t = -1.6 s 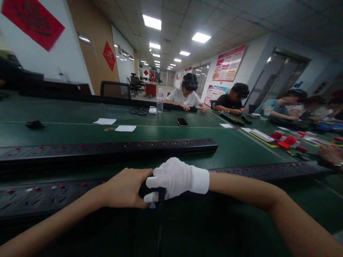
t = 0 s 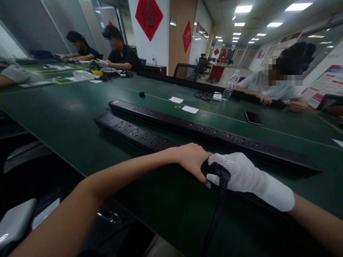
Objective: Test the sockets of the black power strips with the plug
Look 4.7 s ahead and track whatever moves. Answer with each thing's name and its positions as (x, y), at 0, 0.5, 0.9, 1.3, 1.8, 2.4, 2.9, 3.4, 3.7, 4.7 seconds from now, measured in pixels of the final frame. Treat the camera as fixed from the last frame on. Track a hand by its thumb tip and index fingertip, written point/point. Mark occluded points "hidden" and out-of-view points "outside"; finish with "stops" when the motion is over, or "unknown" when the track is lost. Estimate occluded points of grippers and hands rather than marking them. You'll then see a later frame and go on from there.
left hand: (209, 185)/(210, 163) (209, 184)/(209, 163) (209, 184)/(210, 163) (209, 185)/(209, 164) (210, 187)/(210, 164) (207, 187)/(210, 164) (206, 187)/(211, 164) (207, 188)/(214, 165) (209, 187)/(211, 166) (183, 164)/(195, 147)

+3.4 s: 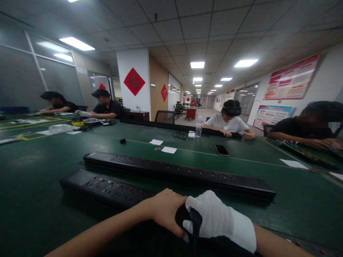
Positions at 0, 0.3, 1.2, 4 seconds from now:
left hand: (184, 240)/(189, 208) (185, 239)/(187, 211) (159, 216)/(170, 191) (114, 221)/(133, 208)

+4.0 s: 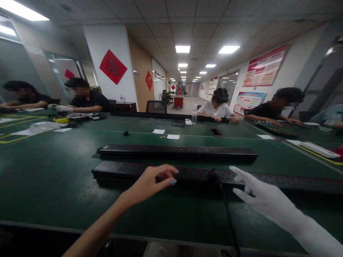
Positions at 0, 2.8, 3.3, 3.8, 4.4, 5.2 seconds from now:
black plug with cord: (215, 176) hidden (209, 167) (208, 170) (203, 175) (204, 174)
left hand: (171, 181)/(176, 174) (202, 189)/(199, 168) (201, 193)/(198, 166) (201, 189)/(198, 166) stops

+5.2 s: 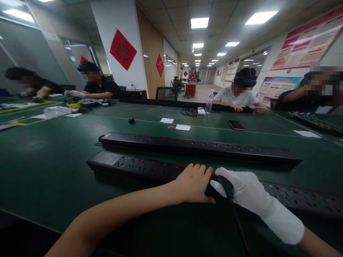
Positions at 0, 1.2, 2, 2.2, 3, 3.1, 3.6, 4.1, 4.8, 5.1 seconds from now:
black plug with cord: (225, 184) (225, 185) (225, 185) (225, 185) (225, 186) (225, 184) (225, 185) (242, 171) (214, 172) (215, 180)
left hand: (217, 200)/(212, 170) (215, 201)/(212, 170) (221, 204)/(213, 171) (221, 204)/(213, 171) (221, 204)/(213, 171) (221, 205)/(213, 171) (221, 205)/(213, 171) (218, 202)/(213, 171) (198, 193)/(197, 168) (198, 193)/(197, 168)
right hand: (217, 183)/(218, 179) (218, 184)/(218, 177) (218, 184)/(219, 178) (218, 185)/(219, 178) (219, 185)/(219, 179) (219, 185)/(219, 178) (218, 185)/(218, 177) (231, 170)/(229, 168) (206, 170)/(205, 166) (206, 176)/(206, 170)

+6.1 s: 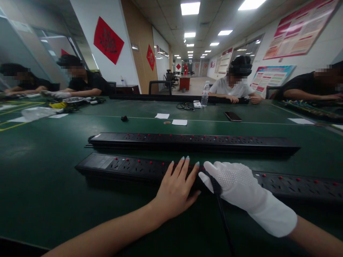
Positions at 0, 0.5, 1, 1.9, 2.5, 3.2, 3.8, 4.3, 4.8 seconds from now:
left hand: (198, 191)/(199, 166) (196, 191)/(198, 167) (194, 192)/(200, 169) (199, 197)/(200, 174) (199, 199)/(200, 173) (197, 197)/(203, 174) (195, 196)/(204, 174) (194, 196)/(204, 176) (187, 197)/(203, 174)
right hand: (205, 176)/(207, 170) (208, 178)/(205, 168) (204, 177)/(205, 169) (205, 176)/(207, 171) (205, 176)/(206, 171) (207, 177)/(202, 162) (207, 177)/(202, 161) (208, 177)/(203, 163) (206, 177)/(202, 165)

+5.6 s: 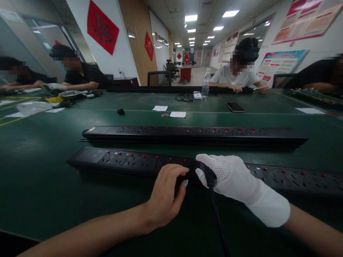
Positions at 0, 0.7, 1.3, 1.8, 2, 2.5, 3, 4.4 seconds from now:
left hand: (181, 182)/(188, 170) (178, 180)/(187, 171) (178, 180)/(187, 173) (178, 180)/(186, 175) (177, 181)/(186, 176) (176, 179)/(184, 180) (178, 178)/(182, 182) (181, 178)/(187, 175)

